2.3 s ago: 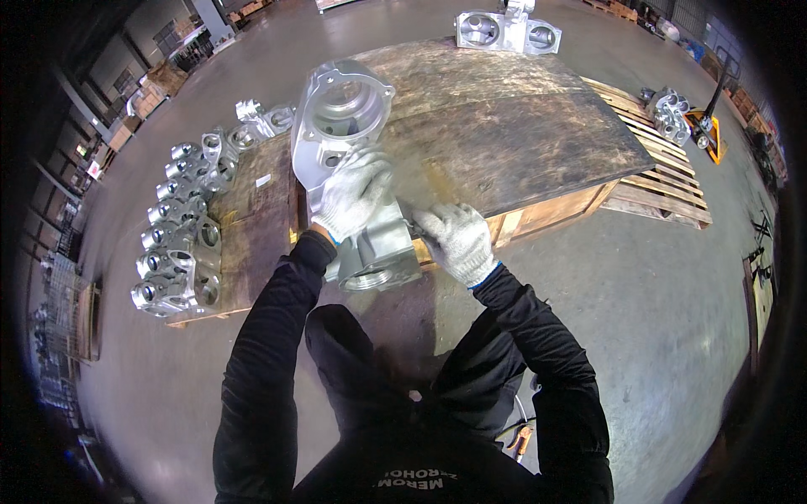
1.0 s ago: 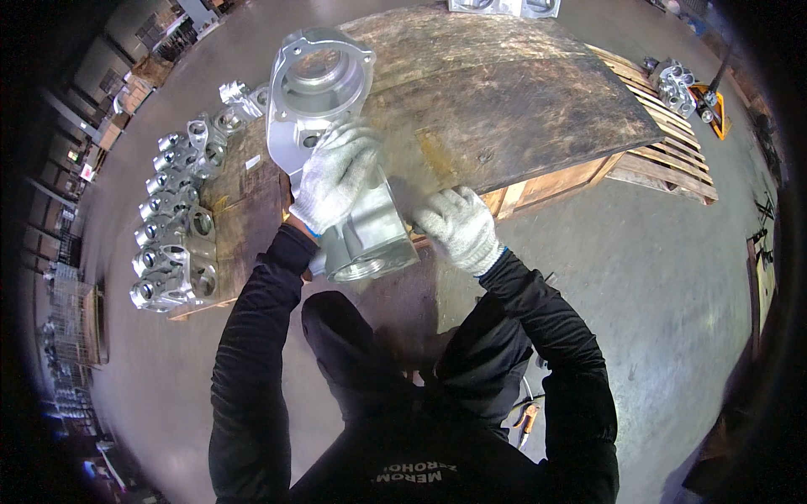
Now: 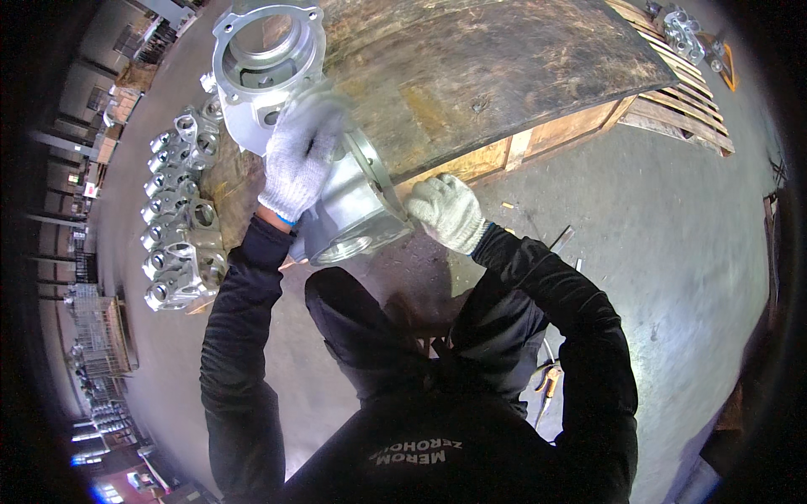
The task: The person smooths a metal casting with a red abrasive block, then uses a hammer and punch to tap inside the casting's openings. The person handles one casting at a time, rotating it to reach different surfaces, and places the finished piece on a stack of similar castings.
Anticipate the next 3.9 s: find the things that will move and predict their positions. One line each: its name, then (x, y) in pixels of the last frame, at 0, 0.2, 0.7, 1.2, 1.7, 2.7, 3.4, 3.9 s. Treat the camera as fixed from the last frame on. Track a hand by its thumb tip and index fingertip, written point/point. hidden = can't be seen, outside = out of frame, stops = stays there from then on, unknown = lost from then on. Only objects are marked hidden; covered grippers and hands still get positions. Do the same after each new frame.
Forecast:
silver metal casting with round bores: (306, 136) (305, 139) (301, 139) (304, 160) (306, 145) (305, 158) (300, 160) (323, 123)
blue-handled deburring tool: hidden hidden (435, 243) (400, 211) (391, 204) (398, 253) (404, 253) (446, 224)
left hand: (336, 124)/(337, 107) (333, 124)/(338, 109) (387, 168)/(362, 163) (357, 247)/(356, 208) (348, 251)/(343, 209) (346, 239)/(348, 198) (372, 268)/(361, 218) (425, 192)/(411, 144)
right hand: (422, 217)/(410, 207) (430, 215)/(423, 205) (424, 244)/(434, 231) (390, 214)/(399, 207) (376, 204)/(383, 202) (382, 252)/(392, 248) (382, 258)/(386, 245) (431, 213)/(424, 220)

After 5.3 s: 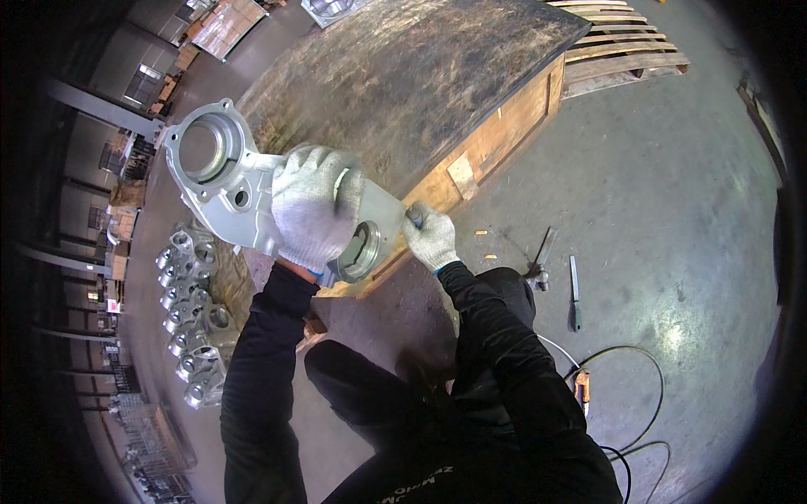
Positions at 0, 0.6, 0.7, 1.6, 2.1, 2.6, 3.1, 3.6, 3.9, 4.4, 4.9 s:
right hand: (403, 216)/(411, 217) (400, 219)/(408, 216) (400, 220)/(408, 216) (391, 220)/(403, 214) (388, 243)/(395, 240) (410, 237)/(414, 240) (402, 213)/(407, 215) (403, 213)/(408, 214) (402, 214)/(407, 214) (396, 219)/(402, 218) (386, 229)/(392, 225)

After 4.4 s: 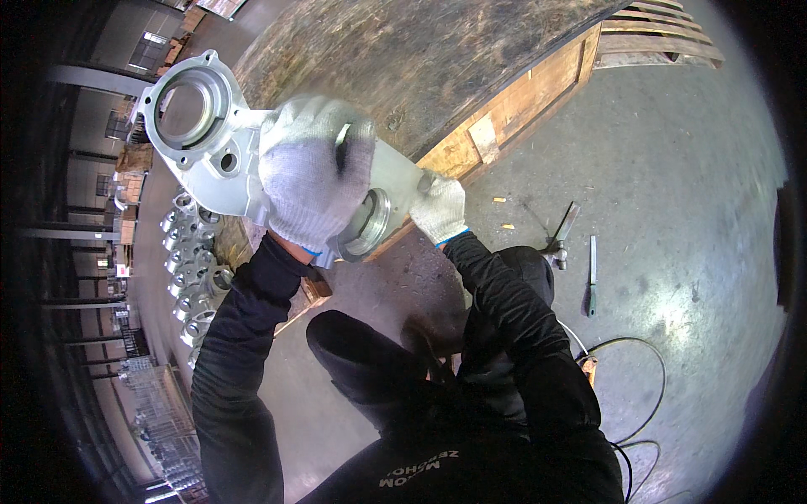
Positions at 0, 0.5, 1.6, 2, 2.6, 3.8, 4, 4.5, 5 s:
silver metal casting with round bores: (272, 160) (272, 163) (257, 166) (255, 167) (258, 165) (247, 187) (242, 193) (231, 184) (265, 154)
blue-handled deburring tool: hidden hidden hidden hidden (462, 178) (358, 233) (384, 226) (352, 212) (415, 168)
left hand: (364, 130)/(354, 119) (367, 126)/(354, 119) (370, 117)/(355, 115) (375, 119)/(357, 120) (376, 124)/(358, 116) (252, 237)/(250, 213) (263, 258)/(239, 235) (309, 250)/(242, 217) (357, 218)/(309, 180)
right hand: (409, 183)/(416, 181) (397, 194)/(404, 189) (412, 230)/(429, 215) (426, 221)/(435, 204) (434, 175)/(449, 166) (320, 238)/(343, 206) (346, 224)/(365, 221) (325, 199)/(351, 214) (378, 154)/(400, 173)

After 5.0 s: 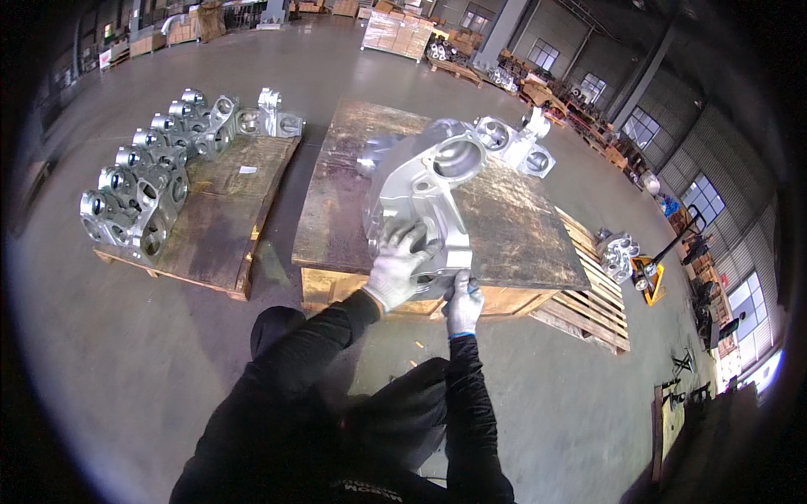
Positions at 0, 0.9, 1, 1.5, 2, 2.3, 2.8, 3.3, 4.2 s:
silver metal casting with round bores: (419, 208) (400, 201) (398, 197) (384, 199) (361, 190) (358, 188) (357, 186) (404, 199) (410, 199)
blue-handled deburring tool: (472, 286) (462, 415) (455, 419) (424, 439) (427, 428) (427, 428) (427, 428) (427, 428) hidden
red abrasive block: hidden hidden hidden hidden (361, 501) (361, 501) outside (460, 488) (376, 331)
left hand: (430, 282)/(437, 247) (380, 247)/(399, 219) (372, 241)/(392, 216) (350, 229)/(364, 207) (330, 213)/(328, 183) (334, 209)/(325, 180) (340, 202)/(344, 172) (377, 242)/(401, 215) (377, 334)/(381, 322)
right hand: (461, 267)/(455, 282) (450, 413)/(451, 415) (426, 448)/(427, 451) (417, 442)/(425, 446) (402, 476)/(409, 478) outside outside outside (416, 330)/(413, 327)

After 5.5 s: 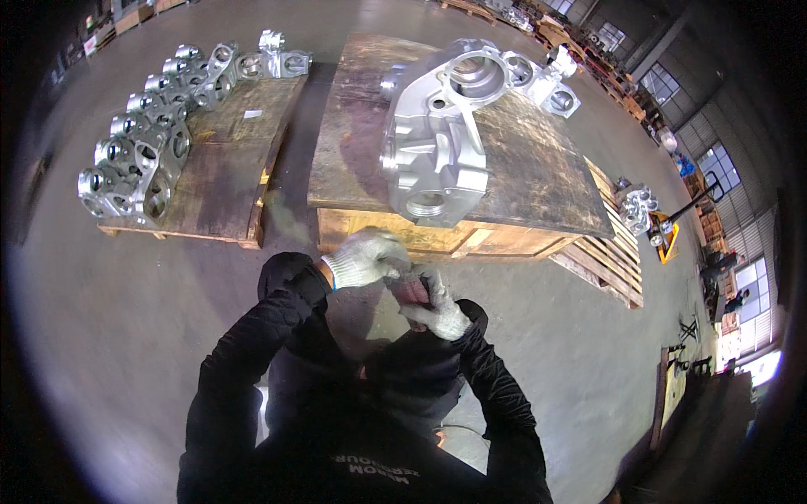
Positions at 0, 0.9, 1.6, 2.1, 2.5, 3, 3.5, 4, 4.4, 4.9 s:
red abrasive block: (411, 292) (442, 256) (430, 260) (449, 213) (448, 218) (439, 220) (449, 218) (450, 222) (498, 130) (476, 109)
left hand: (388, 268)/(400, 256) (407, 286)/(418, 286) (385, 246)/(383, 237) (485, 186)/(486, 174) (498, 178)/(490, 170) (497, 176)/(491, 169) (493, 177)/(488, 170) (504, 178)/(499, 165) (489, 53)/(489, 37) (501, 53)/(502, 50)
right hand: (404, 314)/(412, 272) (419, 278)/(443, 248) (420, 274)/(425, 244) (447, 243)/(441, 221) (444, 226)/(427, 219) (438, 231)/(437, 226) (427, 235)/(428, 219) (437, 247)/(447, 222) (504, 148)/(504, 117) (482, 97)/(472, 94)

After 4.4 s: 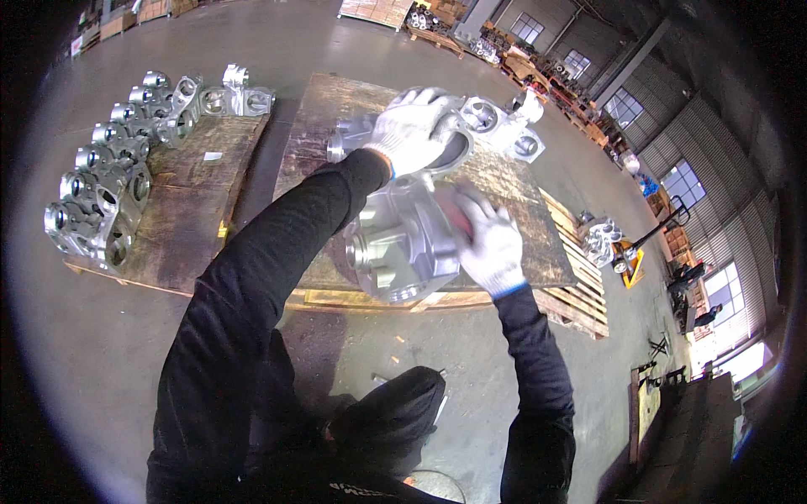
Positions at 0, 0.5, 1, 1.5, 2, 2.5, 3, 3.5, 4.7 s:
red abrasive block: (456, 214) (435, 185) (424, 179) (447, 158) (426, 177) (425, 159) (426, 174) (445, 215) hidden
left hand: (453, 126)/(454, 105) (467, 122)/(467, 115) (462, 116)/(459, 114) (442, 113)/(442, 105) (434, 116)/(442, 100) (439, 108)/(437, 103) (439, 111)/(437, 101) (445, 118)/(443, 107) (438, 162)/(439, 128)
right hand: (462, 233)/(464, 198) (442, 171)/(432, 166) (432, 172)/(425, 173) (466, 155)/(453, 149) (428, 171)/(433, 169) (435, 161)/(423, 154) (441, 192)/(433, 186) (452, 214)/(448, 222) (307, 277)/(321, 252)

